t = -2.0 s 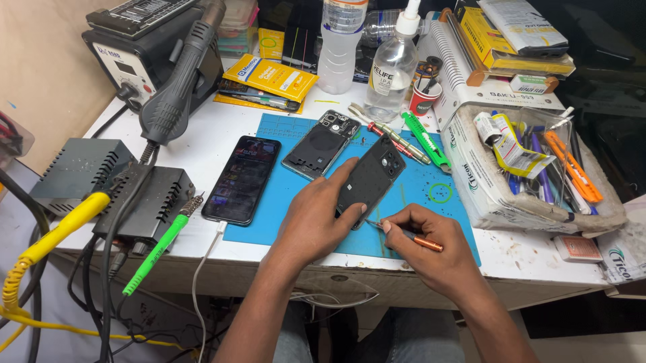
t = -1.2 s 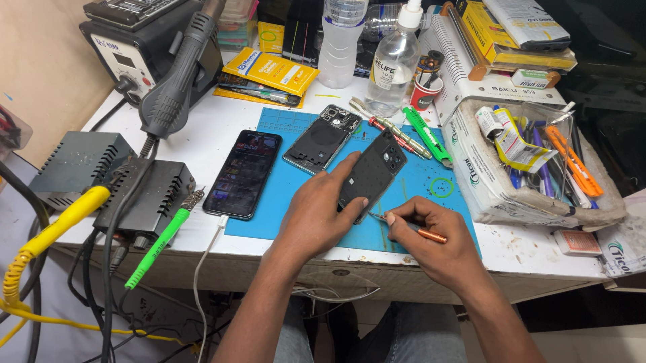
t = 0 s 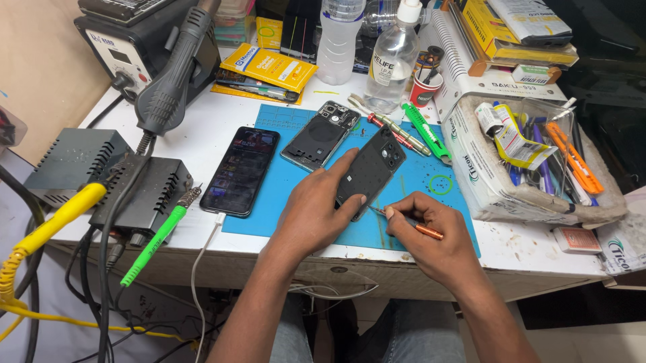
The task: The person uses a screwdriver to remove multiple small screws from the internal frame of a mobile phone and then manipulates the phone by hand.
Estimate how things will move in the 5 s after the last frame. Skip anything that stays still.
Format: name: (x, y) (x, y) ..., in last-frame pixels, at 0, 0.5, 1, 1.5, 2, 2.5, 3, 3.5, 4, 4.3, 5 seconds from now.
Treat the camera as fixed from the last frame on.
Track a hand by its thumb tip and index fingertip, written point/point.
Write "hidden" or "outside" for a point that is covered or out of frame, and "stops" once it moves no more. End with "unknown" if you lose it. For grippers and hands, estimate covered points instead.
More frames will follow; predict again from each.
copper-handled precision tool: (408, 223) (412, 223) (409, 223) (409, 225) (408, 224) (409, 222) (409, 222) (410, 220) (412, 219) (408, 220) (420, 216)
right hand: (391, 215)/(389, 219) (395, 217)/(391, 220) (391, 215)/(391, 221) (390, 217)/(388, 221) (391, 216)/(389, 220) (390, 215)/(390, 219) (392, 215)/(392, 219) (392, 212)/(390, 215) (394, 211)/(393, 213) (390, 212)/(389, 215) (403, 211)/(401, 206)

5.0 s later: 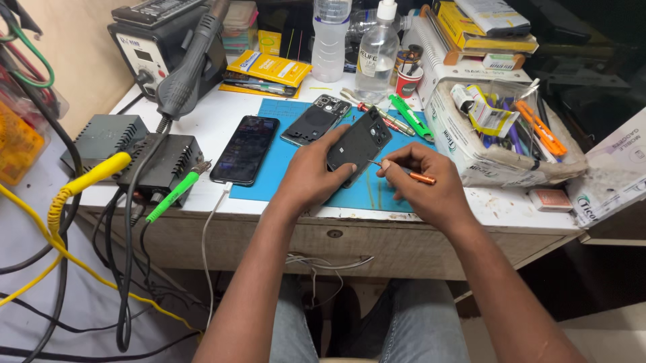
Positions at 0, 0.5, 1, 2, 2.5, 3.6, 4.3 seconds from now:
copper-handled precision tool: (403, 171) (394, 176) (394, 177) (390, 176) stops
right hand: (387, 167)/(386, 166) (379, 176)/(375, 170) (379, 174)/(379, 179) stops

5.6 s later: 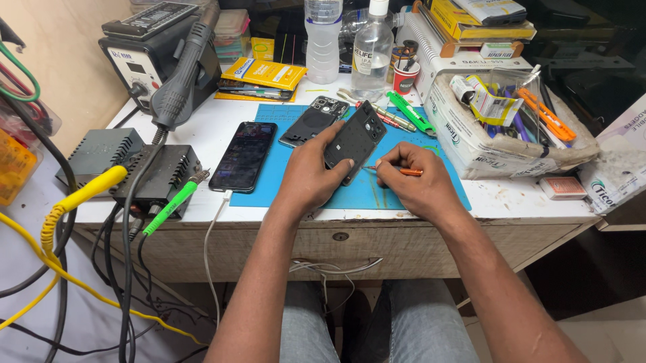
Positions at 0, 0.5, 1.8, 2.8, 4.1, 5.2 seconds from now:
black phone back panel: (354, 142) (353, 143) (346, 131) stops
copper-handled precision tool: (394, 169) (394, 171) (387, 179) (387, 178) (390, 176) (379, 163)
left hand: (349, 166)/(338, 123) (350, 164)/(339, 119) (342, 159)/(335, 116) (343, 155)/(335, 110) (343, 158)/(335, 113) (339, 156)/(328, 118)
right hand: (380, 167)/(382, 173) (379, 169)/(379, 175) (371, 176)/(375, 181) (369, 175)/(370, 180) (370, 171)/(372, 176) (358, 169)/(356, 156)

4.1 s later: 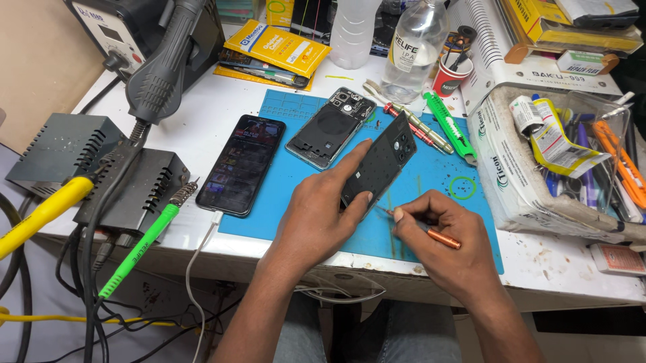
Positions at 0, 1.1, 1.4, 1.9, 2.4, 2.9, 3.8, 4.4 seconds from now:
black phone back panel: (378, 166) (374, 165) (373, 167) (372, 164) (373, 164) (372, 161) (382, 176) (388, 177)
copper-handled precision tool: (422, 228) (412, 213) (413, 215) (416, 220) (471, 215) (498, 224) (471, 225) (422, 251)
left hand: (367, 200)/(365, 137) (363, 198)/(356, 141) (362, 199)/(355, 143) (360, 196)/(351, 139) (362, 197)/(356, 141) (360, 192)/(353, 144) (360, 179)/(354, 140) (371, 204)/(352, 169)
right hand: (398, 217)/(399, 220) (383, 215)/(384, 195) (378, 209)/(385, 197) (395, 219)/(401, 202) (449, 198)/(439, 172) (458, 190)/(457, 201) (454, 210)/(459, 184) (398, 242)/(399, 234)

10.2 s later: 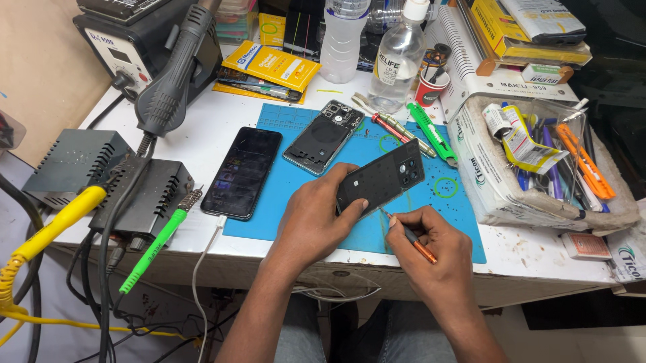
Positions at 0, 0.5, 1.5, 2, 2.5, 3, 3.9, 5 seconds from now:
copper-handled precision tool: (409, 236) (411, 238) (415, 222) (436, 219) (459, 215) (485, 223) (409, 225) (408, 227)
right hand: (392, 226)/(397, 226) (394, 226)/(397, 228) (391, 216)/(393, 205) (379, 218)/(389, 205) (439, 209)/(447, 206) (460, 205)/(459, 194) (393, 215)/(397, 217) (393, 220)/(396, 221)

